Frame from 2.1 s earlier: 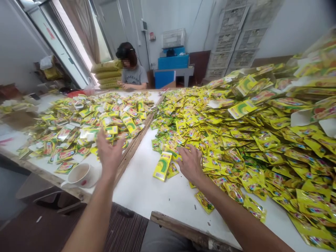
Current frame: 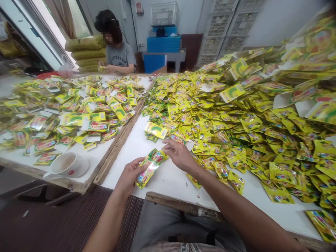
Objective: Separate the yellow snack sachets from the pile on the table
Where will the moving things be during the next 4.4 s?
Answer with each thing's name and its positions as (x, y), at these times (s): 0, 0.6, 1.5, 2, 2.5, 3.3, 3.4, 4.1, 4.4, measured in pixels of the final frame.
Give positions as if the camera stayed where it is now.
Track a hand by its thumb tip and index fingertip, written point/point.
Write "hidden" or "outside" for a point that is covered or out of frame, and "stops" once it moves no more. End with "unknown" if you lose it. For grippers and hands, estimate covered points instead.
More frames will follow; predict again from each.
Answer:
yellow snack box: (148, 172) (150, 170) (158, 170) (159, 171) (106, 119) hidden hidden hidden hidden
yellow snack box: (177, 138) (177, 138) (177, 138) (177, 138) (177, 138) (145, 149) (143, 144) (146, 161) (153, 156)
yellow snack box: (156, 130) (156, 130) (156, 130) (156, 130) (156, 130) (153, 128) (161, 119) (178, 136) (178, 136)
small green sachet: hidden hidden hidden hidden hidden hidden hidden (152, 140) (161, 147)
left hand: (150, 164)/(149, 158) (154, 164)/(154, 158) (164, 162)/(162, 158) (164, 160)/(163, 156) (117, 123)/(94, 115) (136, 141)/(134, 142) (135, 142)/(130, 140) (145, 168)/(141, 157) (152, 158)/(147, 156)
right hand: (165, 152)/(160, 145) (168, 151)/(166, 151) (168, 160)/(170, 151) (164, 162)/(163, 151) (188, 143)/(187, 134) (158, 134)/(158, 121) (166, 127)/(167, 116) (158, 143)/(155, 143) (172, 140)/(167, 139)

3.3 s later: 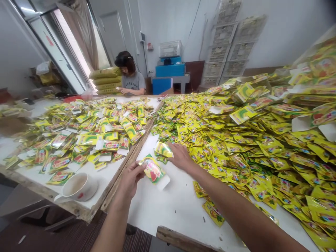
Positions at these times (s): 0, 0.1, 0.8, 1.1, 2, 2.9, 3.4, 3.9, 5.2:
yellow snack box: (154, 172) (153, 165) (155, 184) (162, 179) (173, 193) (169, 194) (178, 194) (181, 195) (182, 199)
yellow snack box: (164, 149) (171, 140) (189, 159) stops
small green sachet: hidden hidden (162, 161) (172, 170) (187, 181) (183, 182) (190, 183) hidden hidden
yellow snack sachet: hidden hidden hidden hidden hidden (200, 191) (203, 179) (201, 184) hidden
left hand: (147, 164)/(145, 164) (146, 164)/(140, 161) (154, 193)/(150, 181) (162, 182)/(158, 180) (189, 192)/(179, 182) (181, 189)/(173, 182) (193, 190)/(185, 181) (196, 193)/(189, 183) (195, 194)/(190, 188)
right hand: (169, 155)/(168, 142) (177, 148)/(177, 137) (168, 165)/(165, 164) (183, 163)/(177, 161) (213, 176)/(209, 170) (201, 196)/(197, 192) (202, 179)/(202, 180) (199, 185)/(202, 185) (195, 185)/(191, 170)

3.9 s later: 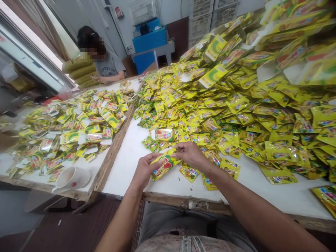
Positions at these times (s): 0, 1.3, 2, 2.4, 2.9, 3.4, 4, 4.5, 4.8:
yellow snack box: (162, 134) (162, 134) (145, 147) (139, 160) (149, 168) (145, 165) (146, 163) (150, 166) (149, 166)
small green sachet: hidden hidden hidden (156, 148) (159, 154) (152, 151) hidden hidden hidden
yellow snack sachet: hidden hidden hidden hidden hidden (163, 146) (157, 145) (159, 155) (158, 154)
left hand: (165, 161)/(163, 155) (163, 162)/(164, 159) (144, 144)/(145, 144) (138, 154)/(139, 152) (151, 161)/(153, 158) (147, 158)/(147, 153) (146, 157)/(147, 151) (151, 160)/(153, 153) (151, 160)/(152, 154)
right hand: (171, 155)/(174, 154) (165, 155)/(164, 143) (151, 143)/(151, 138) (158, 150)/(154, 150) (155, 154)/(157, 152) (163, 147)/(159, 145) (157, 144)/(157, 141) (161, 151)/(158, 152) (159, 153)/(159, 152)

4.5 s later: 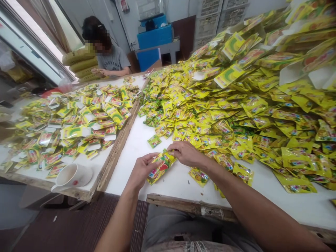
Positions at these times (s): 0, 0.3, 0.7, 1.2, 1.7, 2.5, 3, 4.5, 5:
yellow snack box: (229, 76) (229, 76) (229, 76) (229, 76) (229, 76) (229, 76) (229, 76) (222, 68) (173, 118)
yellow snack sachet: hidden hidden hidden hidden hidden (172, 140) (170, 140) (212, 130) (209, 133)
left hand: (162, 162)/(161, 154) (161, 162)/(161, 155) (163, 163)/(162, 155) (164, 162)/(162, 156) (119, 126)/(111, 118) (158, 144)/(152, 143) (168, 147)/(162, 141) (223, 81)/(214, 71) (184, 116)/(176, 113)
right hand: (171, 152)/(166, 153) (168, 154)/(168, 154) (168, 157)/(165, 150) (161, 162)/(156, 150) (177, 139)/(174, 134) (174, 137)/(176, 135) (168, 142)/(170, 136) (217, 133)/(210, 128) (209, 134)/(203, 129)

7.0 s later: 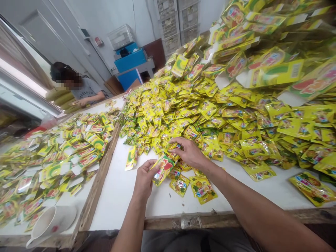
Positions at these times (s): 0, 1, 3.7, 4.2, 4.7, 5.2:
small green sachet: hidden hidden hidden (140, 152) (146, 158) (152, 164)
right hand: (170, 150)/(168, 145) (169, 157)/(167, 143) (155, 165)/(151, 163) (167, 148)/(170, 141) (170, 146)/(174, 147) (168, 150)/(178, 152)

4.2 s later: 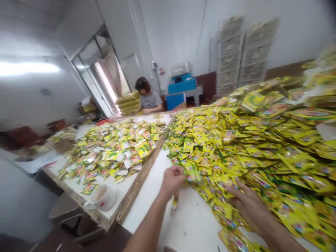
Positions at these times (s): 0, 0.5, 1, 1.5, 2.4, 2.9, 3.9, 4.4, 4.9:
yellow snack box: (175, 201) (175, 201) (175, 201) (175, 201) (175, 201) (175, 201) (182, 197) (179, 185) (192, 190)
small green sachet: (191, 173) (196, 182) (202, 191) (208, 203) (197, 202) (197, 202) (197, 202) (197, 202) hidden
yellow snack sachet: hidden hidden (230, 190) (223, 197) (220, 192) (223, 189) (220, 192) (217, 192) (219, 196)
right hand: (226, 183)/(225, 176) (229, 183)/(230, 185) (227, 186)/(240, 195) (220, 194)/(219, 193) (216, 191)/(218, 192) (224, 185)/(223, 186) (216, 192)/(216, 187) (217, 193)/(216, 187) (218, 196)/(217, 188)

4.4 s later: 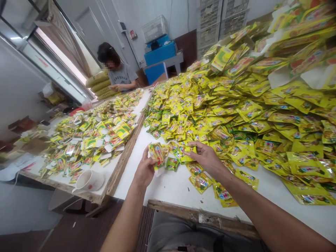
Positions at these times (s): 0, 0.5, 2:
yellow snack box: (156, 155) (167, 155) (174, 160)
left hand: (156, 160)/(152, 144) (168, 159)/(163, 147) (163, 153)/(161, 153)

